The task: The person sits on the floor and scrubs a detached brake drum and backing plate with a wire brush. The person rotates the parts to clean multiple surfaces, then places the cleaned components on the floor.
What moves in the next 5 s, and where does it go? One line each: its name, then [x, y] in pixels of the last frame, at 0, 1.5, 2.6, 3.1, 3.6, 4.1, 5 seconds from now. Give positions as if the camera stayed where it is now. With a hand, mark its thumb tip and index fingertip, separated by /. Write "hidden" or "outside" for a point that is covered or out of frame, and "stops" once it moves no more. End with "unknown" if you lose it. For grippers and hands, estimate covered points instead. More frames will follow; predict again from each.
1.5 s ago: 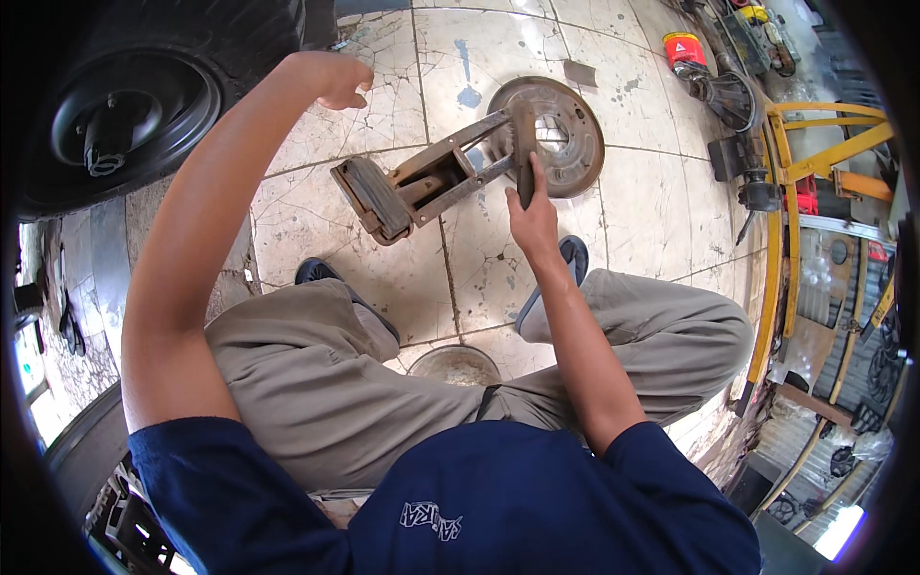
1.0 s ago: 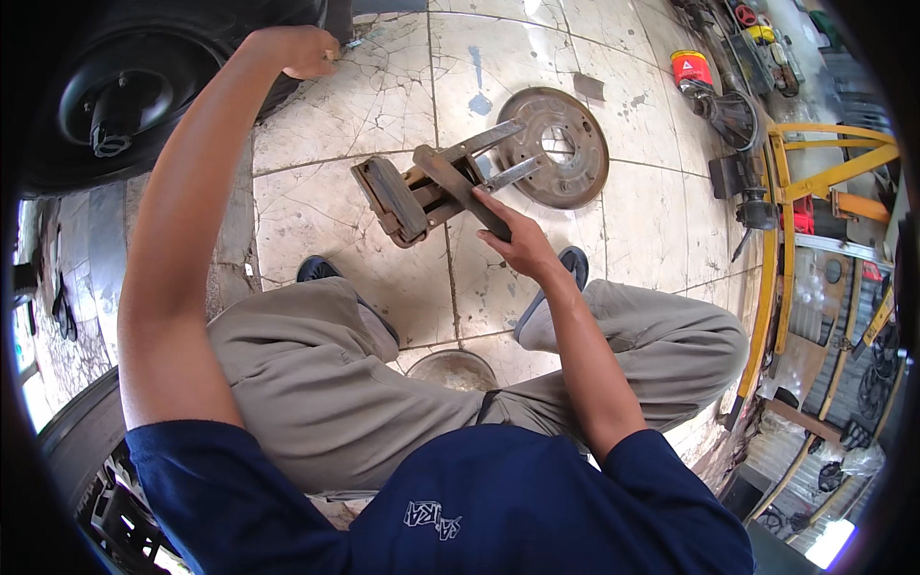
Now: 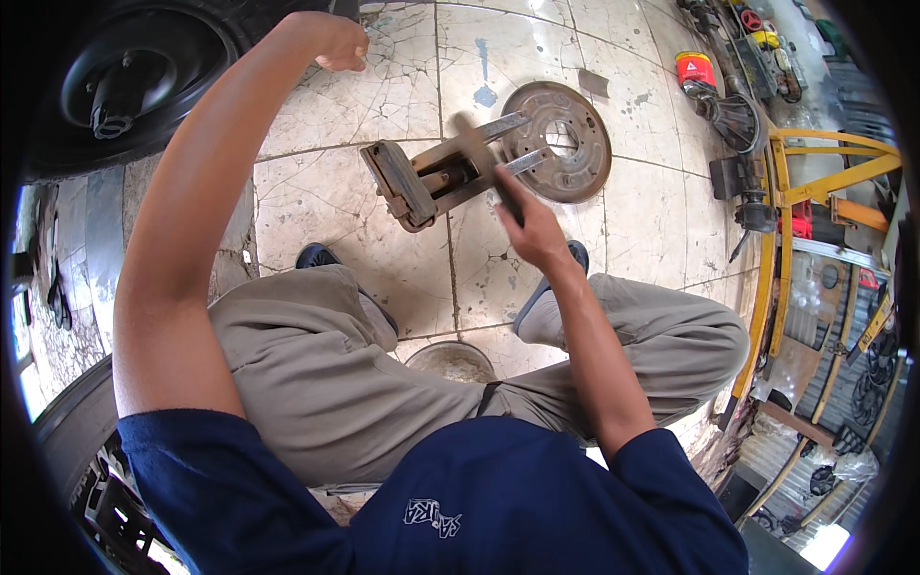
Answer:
wooden-handled wire brush: [484, 162] [487, 162] [538, 153] [512, 156] [460, 176] [480, 166] [460, 182]
left hand: [356, 68]/[358, 48] [356, 90]/[356, 72] [438, 188]/[395, 182] [439, 181]/[403, 172] [437, 181]/[394, 169] [431, 175]/[385, 165] [430, 178]/[388, 166]
right hand: [501, 209]/[503, 169] [489, 210]/[500, 168] [527, 195]/[546, 158] [508, 201]/[525, 161] [475, 221]/[480, 171] [490, 214]/[503, 170] [467, 232]/[479, 184]

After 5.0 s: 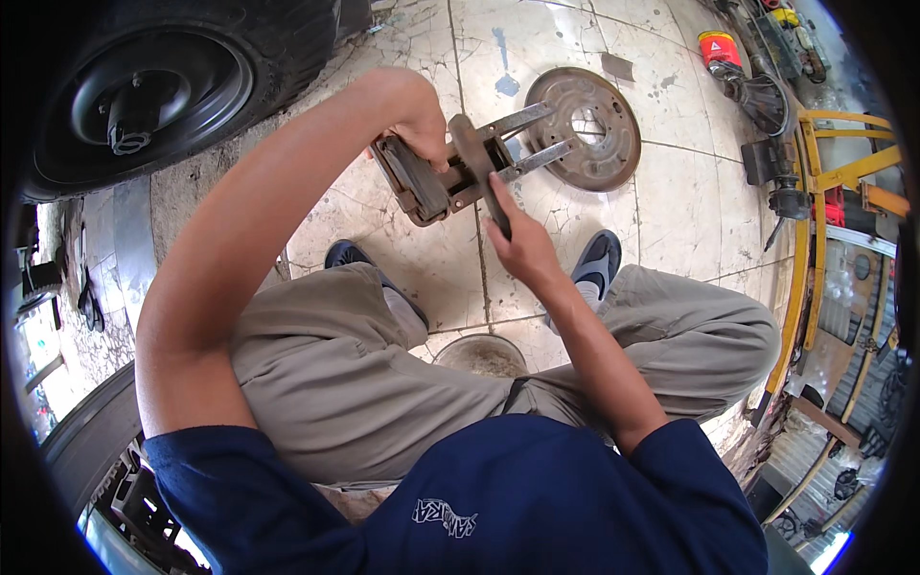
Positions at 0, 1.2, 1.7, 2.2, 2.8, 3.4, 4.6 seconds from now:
wooden-handled wire brush: [479, 170] [562, 132] [568, 132] [518, 142] [530, 158] [547, 154] [494, 165]
left hand: [445, 167]/[404, 159] [383, 111]/[369, 95] [474, 117]/[447, 114] [455, 164]/[424, 150] [448, 158]/[415, 154] [429, 126]/[427, 116] [413, 155]/[414, 146]
right hand: [490, 220]/[498, 170] [551, 173]/[575, 133] [556, 172]/[583, 136] [524, 190]/[544, 149] [524, 204]/[547, 173] [539, 196]/[552, 189] [497, 214]/[505, 209]

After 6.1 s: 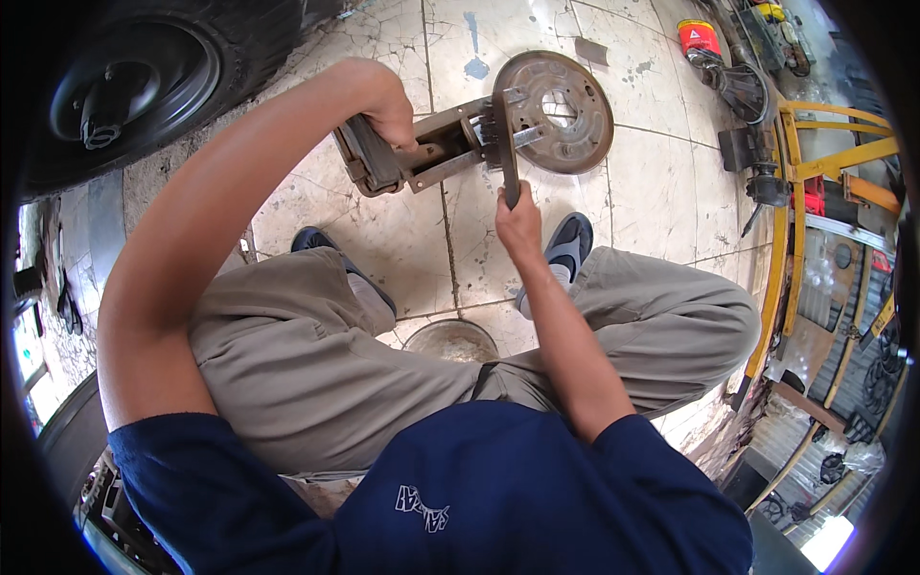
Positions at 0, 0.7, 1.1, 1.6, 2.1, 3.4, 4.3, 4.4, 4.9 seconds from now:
wooden-handled wire brush: [506, 145] [512, 155] [520, 159] [484, 162] [453, 162] [520, 133] [538, 129] [563, 134] [543, 127]
left hand: [407, 149]/[378, 138] [414, 152]/[383, 144] [413, 150]/[385, 143] [413, 153]/[383, 140] [418, 138]/[390, 125] [418, 133]/[407, 114] stops
right hand: [501, 188]/[511, 187] [494, 196]/[498, 193] [501, 202]/[509, 196] [486, 209]/[506, 183] [462, 209]/[477, 167] [509, 170]/[529, 134] [526, 173]/[549, 136] [542, 171]/[570, 140] [530, 169]/[555, 134]

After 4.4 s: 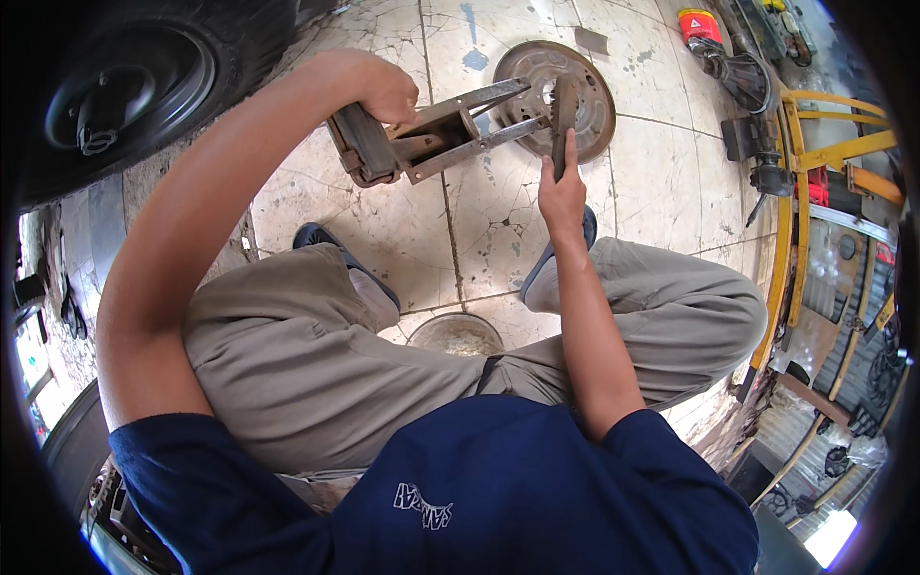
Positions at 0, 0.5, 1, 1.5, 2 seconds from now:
wooden-handled wire brush: [562, 122] [541, 116] [483, 115] [451, 129] [443, 136]
left hand: [415, 124]/[405, 104] [412, 124]/[402, 105] [412, 122]/[402, 103] [406, 118]/[396, 97] [380, 88]/[372, 70]
right hand: [541, 161]/[569, 129] [529, 159]/[554, 123] [490, 167]/[498, 122] [467, 183]/[471, 135] [452, 191]/[460, 140]

